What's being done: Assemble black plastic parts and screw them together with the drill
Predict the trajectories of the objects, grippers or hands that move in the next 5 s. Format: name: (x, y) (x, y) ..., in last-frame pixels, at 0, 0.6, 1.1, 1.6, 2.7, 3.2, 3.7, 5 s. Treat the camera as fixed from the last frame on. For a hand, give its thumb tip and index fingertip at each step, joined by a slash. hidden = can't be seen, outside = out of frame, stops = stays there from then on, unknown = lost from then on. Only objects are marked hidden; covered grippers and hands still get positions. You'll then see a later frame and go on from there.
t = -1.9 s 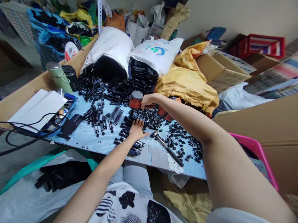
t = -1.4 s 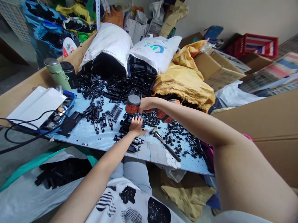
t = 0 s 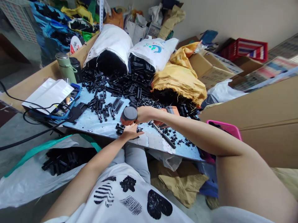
orange and grey cordless drill: (145, 116) (151, 117) (166, 105) (165, 107) hidden (163, 121) (162, 129) (193, 137)
left hand: (144, 132)/(138, 122) (139, 139)/(139, 126) (135, 137)/(136, 126) (136, 137)/(136, 126) (136, 135)/(135, 124) (136, 135)/(136, 125) (135, 135)/(135, 125) (142, 133)/(138, 134)
right hand: (138, 123)/(138, 121) (145, 119)/(143, 117) (157, 106)/(158, 105) (158, 109)/(157, 107) unknown

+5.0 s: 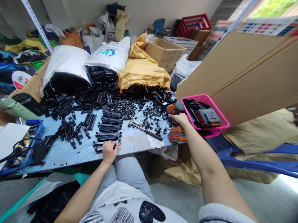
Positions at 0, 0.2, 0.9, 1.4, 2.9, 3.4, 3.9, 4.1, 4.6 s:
bunch of assembled black plastic parts: (109, 130) (109, 130) (109, 130) (109, 130) (51, 216) (46, 210) hidden hidden hidden
black plastic channel piece: hidden hidden hidden hidden hidden hidden (91, 122) (106, 129) (112, 142)
short black plastic link arm: hidden hidden hidden hidden hidden hidden hidden (79, 126) (100, 143)
left hand: (118, 143)/(116, 145) (118, 144)/(117, 145) (109, 147)/(108, 143) (104, 154)/(103, 151) (26, 222)/(46, 208) unknown

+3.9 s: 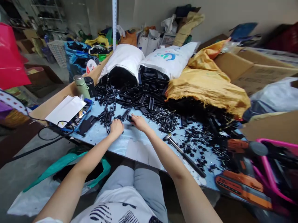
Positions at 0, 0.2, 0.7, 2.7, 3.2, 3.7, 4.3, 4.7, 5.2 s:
black plastic channel piece: (130, 118) (143, 132) (144, 148) (142, 149) (142, 150) (143, 151) (143, 147) stops
short black plastic link arm: hidden (118, 117) (133, 144) hidden hidden hidden (135, 156) (136, 157) hidden
left hand: (122, 125)/(119, 123) (125, 124)/(123, 123) (137, 141)/(137, 140) (140, 159)/(146, 157) unknown
right hand: (132, 122)/(131, 122) (141, 128)/(142, 121) (149, 152)/(147, 144) unknown

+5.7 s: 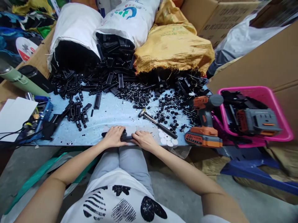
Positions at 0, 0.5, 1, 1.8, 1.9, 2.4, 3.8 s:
black plastic channel piece: (115, 134) (117, 130) (119, 129) (118, 129) (117, 129) (116, 131) (124, 138)
short black plastic link arm: hidden hidden (114, 137) (114, 137) (114, 137) (114, 138) (128, 135)
long black plastic lever: (130, 138) (133, 133) (138, 131) (133, 130) (133, 129) (133, 132) (134, 140)
left hand: (127, 141)/(125, 130) (129, 129)/(128, 120) (118, 100)/(120, 100) (108, 130)/(111, 127) (107, 131)/(110, 127) (108, 131)/(106, 130) (122, 131)/(117, 133)
right hand: (132, 139)/(134, 136) (133, 135)/(135, 132) (137, 100)/(136, 98) (127, 125)/(130, 126) (127, 126)/(128, 126) (124, 134)/(121, 127) (133, 138)/(140, 136)

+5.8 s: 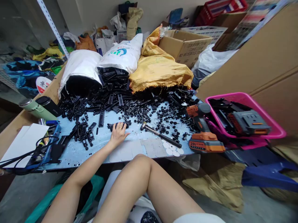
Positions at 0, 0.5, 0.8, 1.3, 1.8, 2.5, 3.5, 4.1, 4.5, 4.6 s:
black plastic channel piece: (118, 126) (118, 126) (117, 118) stops
long black plastic lever: (120, 128) (120, 128) (117, 120) stops
black plastic channel piece: (101, 119) (101, 119) (101, 119) (99, 120) (121, 137) (130, 151) (129, 150) (129, 151) (124, 150) (124, 149)
short black plastic link arm: hidden hidden (96, 131) (118, 147) (109, 148) (120, 147) hidden hidden hidden hidden
long black plastic lever: hidden hidden hidden hidden hidden hidden hidden (153, 101) (141, 146) (140, 148)
left hand: (129, 133)/(126, 124) (117, 131)/(114, 125) (96, 124)/(93, 123) (115, 150)/(118, 145) (108, 149)/(109, 143) (120, 150)/(120, 143) (125, 149)/(125, 138) (126, 150)/(133, 146) (123, 151)/(125, 147) (125, 151)/(127, 147)

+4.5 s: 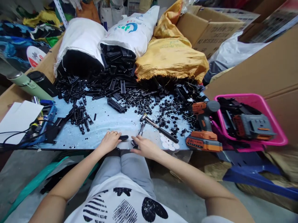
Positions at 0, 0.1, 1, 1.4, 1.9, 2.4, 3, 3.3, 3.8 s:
black plastic channel piece: (121, 138) (120, 137) (115, 139) (114, 138) (114, 140) (114, 139) (123, 136) stops
long black plastic lever: (138, 136) (137, 139) (132, 144) (132, 142) (132, 142) (132, 140) (140, 138) (143, 138) (143, 138)
left hand: (120, 140)/(122, 135) (121, 140)/(123, 136) (128, 148)/(126, 136) (128, 147)/(125, 134) (127, 145)/(125, 136) (129, 145)/(127, 136) (132, 110)/(133, 105) (137, 111)/(138, 113) (109, 135)/(111, 133)
right hand: (133, 148)/(131, 137) (139, 142)/(134, 136) (131, 146)/(134, 143) (130, 145)/(135, 142) (130, 143)/(134, 140) (131, 142)/(135, 139) (137, 140)/(139, 136) (158, 119)/(157, 118) (159, 114)/(162, 113)

